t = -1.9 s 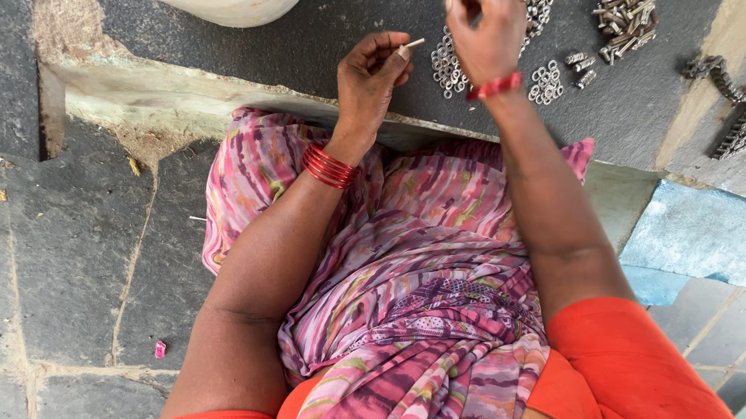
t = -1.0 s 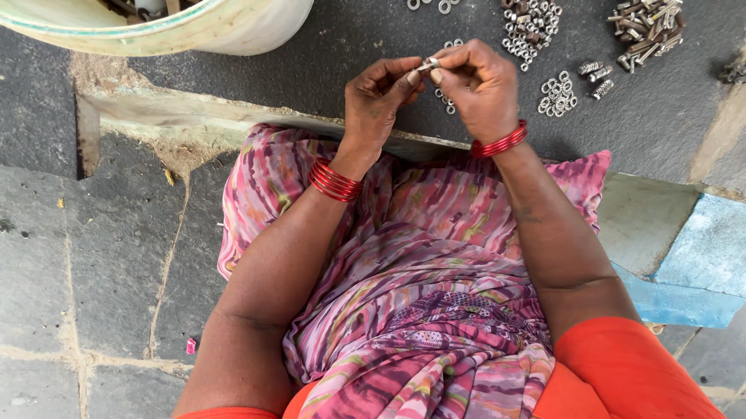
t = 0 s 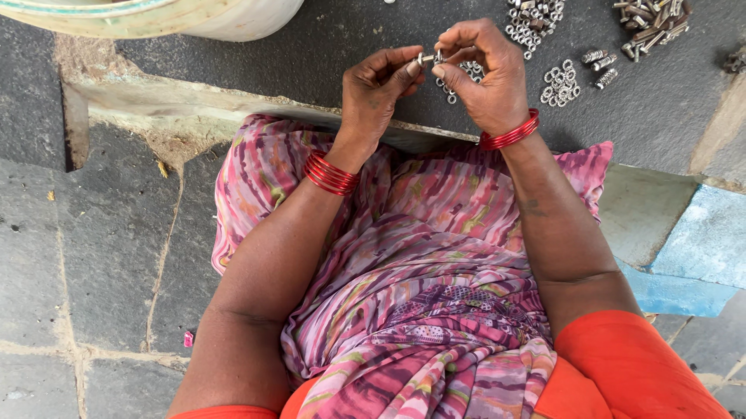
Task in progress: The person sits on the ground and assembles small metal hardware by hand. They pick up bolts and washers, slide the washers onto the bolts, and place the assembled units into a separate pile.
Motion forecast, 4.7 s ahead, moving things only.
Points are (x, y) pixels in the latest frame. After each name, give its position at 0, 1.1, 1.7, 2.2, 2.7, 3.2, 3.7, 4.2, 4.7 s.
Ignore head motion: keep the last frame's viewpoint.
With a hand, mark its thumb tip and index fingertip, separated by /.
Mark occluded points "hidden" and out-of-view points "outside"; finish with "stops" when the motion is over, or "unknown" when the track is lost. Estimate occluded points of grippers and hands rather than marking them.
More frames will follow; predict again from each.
steel bolt: (428, 58) (394, 25) (403, 27) (407, 32) (408, 29) (414, 35) stops
steel washer: (421, 58) (389, 28) (397, 30) hidden hidden hidden hidden hidden hidden
steel washer: hidden hidden hidden hidden hidden hidden hidden outside (441, 10)
left hand: (414, 68)/(418, 52) (384, 32)/(386, 18) (391, 34)/(394, 23) (397, 37)/(400, 25) (396, 34)/(400, 23) (401, 40)/(405, 30) stops
right hand: (431, 69)/(443, 44) outside (418, 29)/(423, 14) outside unknown

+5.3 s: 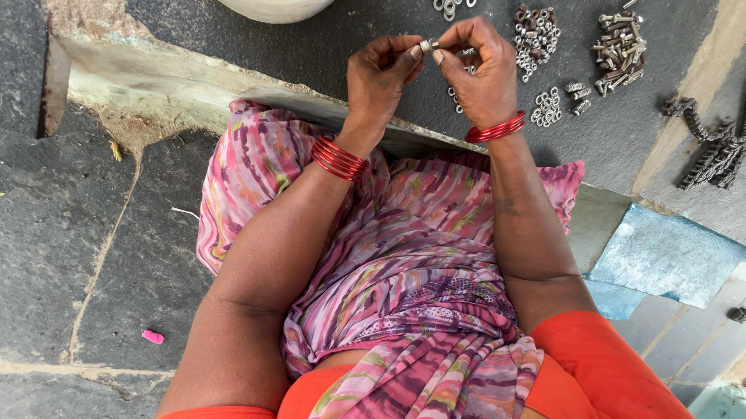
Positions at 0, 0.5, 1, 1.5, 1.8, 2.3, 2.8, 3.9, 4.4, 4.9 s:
steel bolt: (427, 45) (420, 38) (418, 41) (423, 44) (425, 42) (422, 43) (429, 54) (435, 140) (425, 134) (433, 129)
steel washer: hidden (422, 52) (437, 44) (425, 43) hidden hidden hidden hidden hidden hidden
steel washer: hidden hidden hidden hidden (444, 16) (446, 31) (437, 53) hidden hidden hidden
left hand: (417, 49)/(419, 41) (407, 42)/(409, 32) (407, 45)/(409, 36) (412, 47)/(413, 37) (413, 46)/(415, 36) (410, 46)/(413, 39) (416, 53)/(420, 46) (418, 137)/(423, 131) (417, 136)/(418, 131) (424, 131)/(424, 127)
right hand: (438, 51)/(446, 46) (424, 59)/(435, 45) (438, 49)/(444, 43) (468, 19)/(471, 17) (448, 13)/(459, 9) (451, 32)/(448, 27) (441, 44)/(430, 40) (453, 140)/(456, 133) (484, 117)/(484, 112) (494, 87)/(505, 96)

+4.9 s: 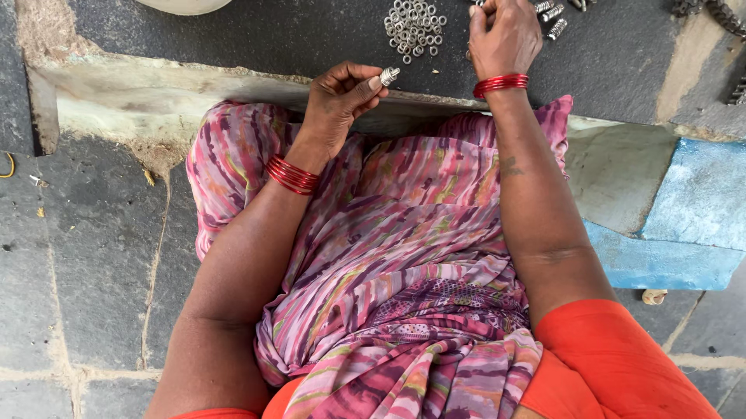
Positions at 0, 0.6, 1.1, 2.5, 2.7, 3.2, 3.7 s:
steel bolt: (388, 76) (387, 71) (390, 77) (387, 74) (387, 73) (389, 79) (551, 28)
right hand: (470, 7)/(486, 15) (397, 72)/(399, 58) (402, 66)/(413, 75) (406, 61)/(408, 61) (409, 73)/(408, 60) (400, 82)/(402, 67) (571, 28)/(574, 31)

